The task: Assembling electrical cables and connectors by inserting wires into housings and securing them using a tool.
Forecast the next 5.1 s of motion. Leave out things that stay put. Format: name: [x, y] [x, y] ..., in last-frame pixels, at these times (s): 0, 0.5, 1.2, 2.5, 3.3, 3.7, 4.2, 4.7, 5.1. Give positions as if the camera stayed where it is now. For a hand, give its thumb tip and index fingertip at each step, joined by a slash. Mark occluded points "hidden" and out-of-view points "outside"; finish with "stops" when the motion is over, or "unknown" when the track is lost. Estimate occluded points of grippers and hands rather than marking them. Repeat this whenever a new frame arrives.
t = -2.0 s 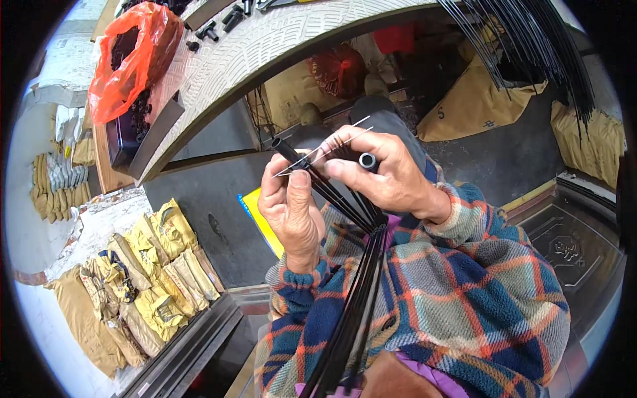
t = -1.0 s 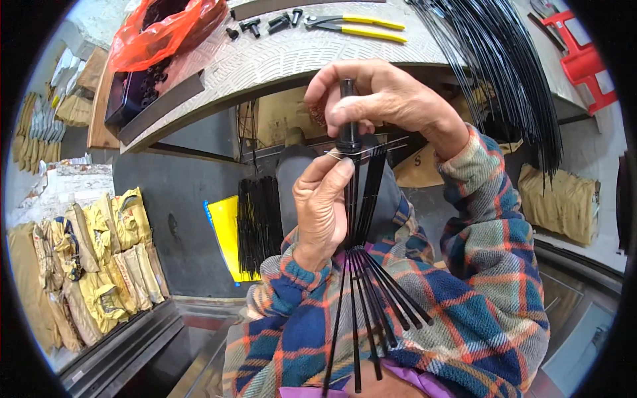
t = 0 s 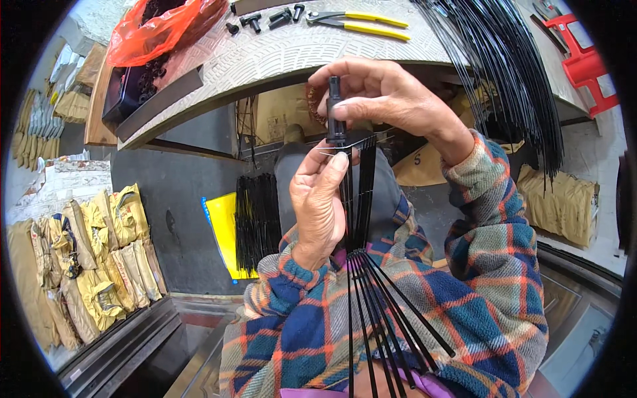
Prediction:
bundle of black umbrella ribs: [355, 251] [351, 249] [354, 251] [363, 247] [365, 248] [365, 247] [364, 247] [370, 245] [370, 246]
black plastic tube sleeve: [336, 107] [334, 115] [333, 117] [274, 142] [269, 143] [271, 145] [268, 149] [272, 151] [276, 154]
left hand: [342, 159]/[338, 138] [343, 158]/[336, 135] [340, 161]/[334, 138] [285, 173]/[296, 148] [277, 176]/[288, 152] [278, 177]/[288, 152] [278, 182]/[288, 156] [281, 186]/[295, 157] [285, 188]/[297, 156]
right hand: [335, 114]/[316, 86] [343, 114]/[314, 79] [338, 124]/[310, 93] [312, 181]/[308, 171] [306, 180]/[300, 167] [303, 187]/[296, 170] [305, 186]/[296, 167] [311, 187]/[300, 176] [312, 190]/[300, 173]

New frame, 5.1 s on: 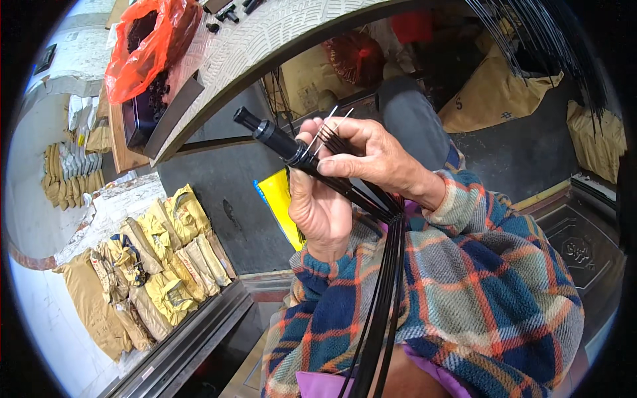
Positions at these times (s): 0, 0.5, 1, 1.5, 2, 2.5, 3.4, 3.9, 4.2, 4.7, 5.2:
bundle of black umbrella ribs: [396, 217] [392, 216] [303, 155] [242, 186] [242, 197] [254, 198] [242, 202] [240, 205] [244, 212] [249, 231] [282, 202]
black plastic tube sleeve: [276, 138] [273, 142] [277, 95] [228, 157] [224, 171] [231, 167] [229, 184] [228, 190] [233, 200] [239, 220] [265, 205]
left hand: [292, 170]/[300, 134] [288, 176]/[302, 135] [267, 196]/[267, 112] [252, 174]/[237, 158] [244, 187]/[235, 175] [255, 183]/[236, 166] [240, 198]/[242, 173] [236, 212]/[247, 176] [239, 222]/[249, 179] [246, 244]/[262, 199] [293, 179]/[275, 175]
right hand: [321, 167]/[308, 151] [323, 169]/[308, 163] [311, 154]/[325, 142] [270, 175]/[278, 156] [270, 184]/[265, 169] [269, 181]/[270, 169] [270, 191]/[271, 174] [274, 195]/[269, 181] [277, 200]/[275, 186] [280, 210]/[280, 181] [307, 168]/[289, 156]

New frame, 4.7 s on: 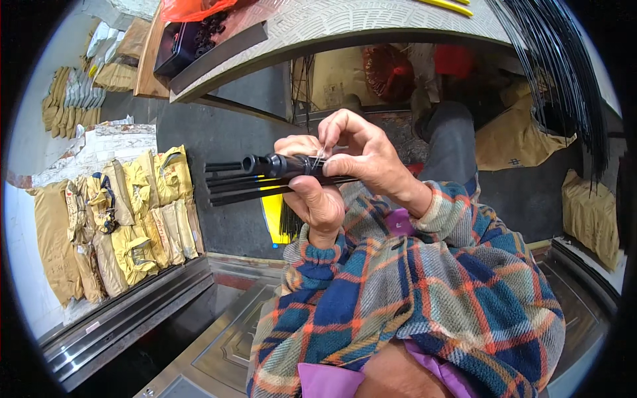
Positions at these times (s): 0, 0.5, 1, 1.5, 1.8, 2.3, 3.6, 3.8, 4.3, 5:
bundle of black umbrella ribs: [289, 181] [330, 164] [329, 124] [354, 141] [355, 149] [368, 206] [356, 186] [350, 182] [302, 190] [309, 207]
black plastic tube sleeve: [282, 166] [313, 160] [340, 115] [371, 142] [371, 146] [394, 198] [374, 170] [368, 164] [316, 173] [336, 191]
yellow-handled pliers: [445, 5] [445, 5] outside [455, 113] [441, 144] [461, 203] [433, 162] [419, 164] [427, 122] [449, 178]
left hand: [294, 187]/[315, 152] [351, 144]/[335, 134] [380, 125]/[369, 117] [391, 147]/[379, 137] [386, 155]/[373, 145] [408, 219]/[419, 154] [415, 203]/[407, 157] [406, 204]/[384, 136] [369, 170]/[322, 101] [379, 224]/[384, 154]
right hand: [326, 171]/[331, 143] [366, 138]/[348, 123] outside [459, 93]/[434, 69] [454, 111]/[445, 99] [490, 220]/[472, 192] [458, 178]/[444, 156] [433, 178]/[425, 165] [417, 116]/[391, 95] [467, 223]/[428, 182]

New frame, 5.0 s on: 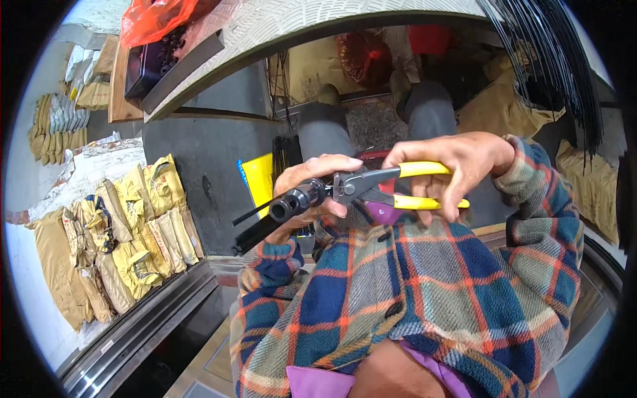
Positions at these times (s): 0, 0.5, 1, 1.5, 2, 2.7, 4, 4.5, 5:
bundle of black umbrella ribs: [274, 219] [266, 204] [267, 186] [279, 150] [252, 162] [244, 154] [221, 220] [225, 220] [238, 206]
black plastic tube sleeve: [299, 200] [290, 186] [277, 166] [299, 118] [259, 129] [248, 131] [243, 199] [247, 199] [241, 186]
yellow-handled pliers: [398, 186] [396, 184] [367, 140] [390, 157] [361, 138] [343, 140] [336, 152] [340, 162] [350, 158]
left hand: [343, 229]/[347, 154] [340, 219]/[345, 149] [324, 179]/[320, 136] [270, 148]/[339, 122] [249, 160]/[300, 123] [243, 153]/[292, 122] [300, 224]/[280, 164] [304, 226]/[281, 172] [248, 212]/[283, 150]
right hand: [438, 220]/[395, 179] [446, 205]/[398, 179] [412, 137]/[392, 123] [422, 177]/[422, 190] [381, 165]/[367, 141] [353, 157]/[349, 136] [364, 146]/[344, 134] [377, 155]/[350, 142] [377, 169]/[356, 160]

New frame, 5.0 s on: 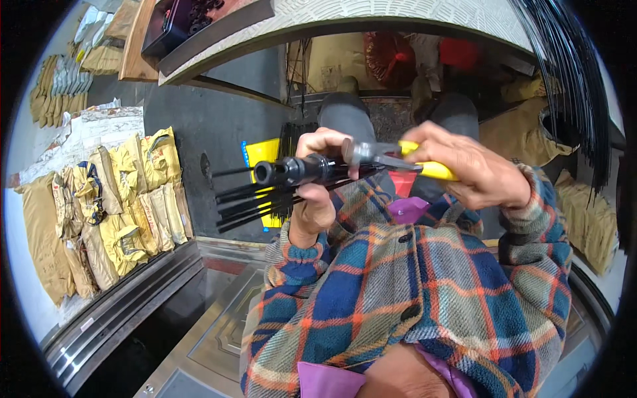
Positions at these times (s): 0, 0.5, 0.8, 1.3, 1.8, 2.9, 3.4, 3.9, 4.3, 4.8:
bundle of black umbrella ribs: [284, 194] [285, 190] [284, 193] [330, 141] [309, 131] [319, 157] [350, 183] [326, 162] [313, 165] [312, 173]
black plastic tube sleeve: [292, 171] [295, 167] [295, 168] [303, 123] [308, 123] [361, 123] [389, 148] [345, 129] [341, 138] [338, 143]
yellow-handled pliers: [408, 159] [410, 163] [398, 169] outside outside [427, 47] [472, 78] [443, 105] [440, 135] [446, 121]
left hand: [307, 203]/[338, 137] [309, 196]/[343, 150] [318, 198]/[343, 146] [293, 134]/[336, 103] [301, 131]/[342, 106] [352, 155]/[385, 116] [394, 184]/[413, 127] [344, 160]/[384, 117] [332, 170]/[377, 132] [333, 174]/[370, 115]
right hand: [432, 175]/[416, 163] [426, 190]/[422, 166] [411, 188]/[409, 166] outside outside [400, 117]/[388, 110] [425, 146]/[420, 133] [412, 140]/[411, 121] [467, 132]/[450, 112] [477, 121]/[454, 87]

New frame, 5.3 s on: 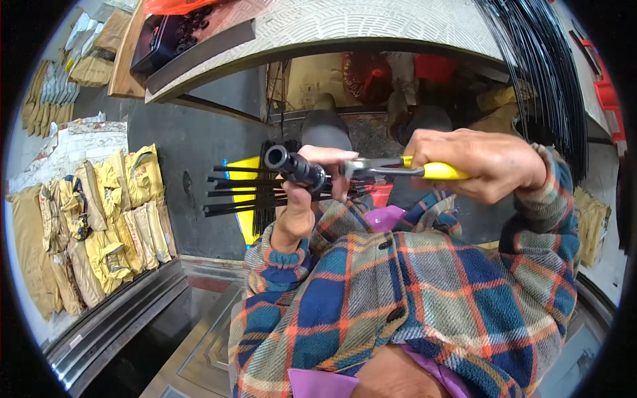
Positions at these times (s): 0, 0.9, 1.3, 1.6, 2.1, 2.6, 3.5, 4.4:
bundle of black umbrella ribs: [279, 189] [312, 169] [353, 131] [416, 134] [372, 138] [375, 128] [289, 143] [469, 85]
black plastic tube sleeve: [296, 168] [326, 147] [202, 145] hidden hidden hidden hidden hidden
yellow-handled pliers: [410, 168] [403, 10] [414, 12] stops
small black notched ring: hidden hidden hidden hidden hidden hidden [227, 19] [486, 62]
left hand: [283, 197]/[346, 154] [334, 166]/[336, 138] [198, 142]/[221, 117] [386, 168]/[352, 109] [367, 137]/[349, 116] [390, 142]/[368, 106] [314, 144]/[303, 124] [483, 96]/[478, 73]
right hand: [440, 189]/[422, 176] [403, 30]/[409, 9] [403, 138]/[393, 102] [383, 123]/[382, 130] [381, 135]/[364, 106] [381, 131]/[385, 123] [229, 22]/[224, 19] [503, 71]/[491, 59]

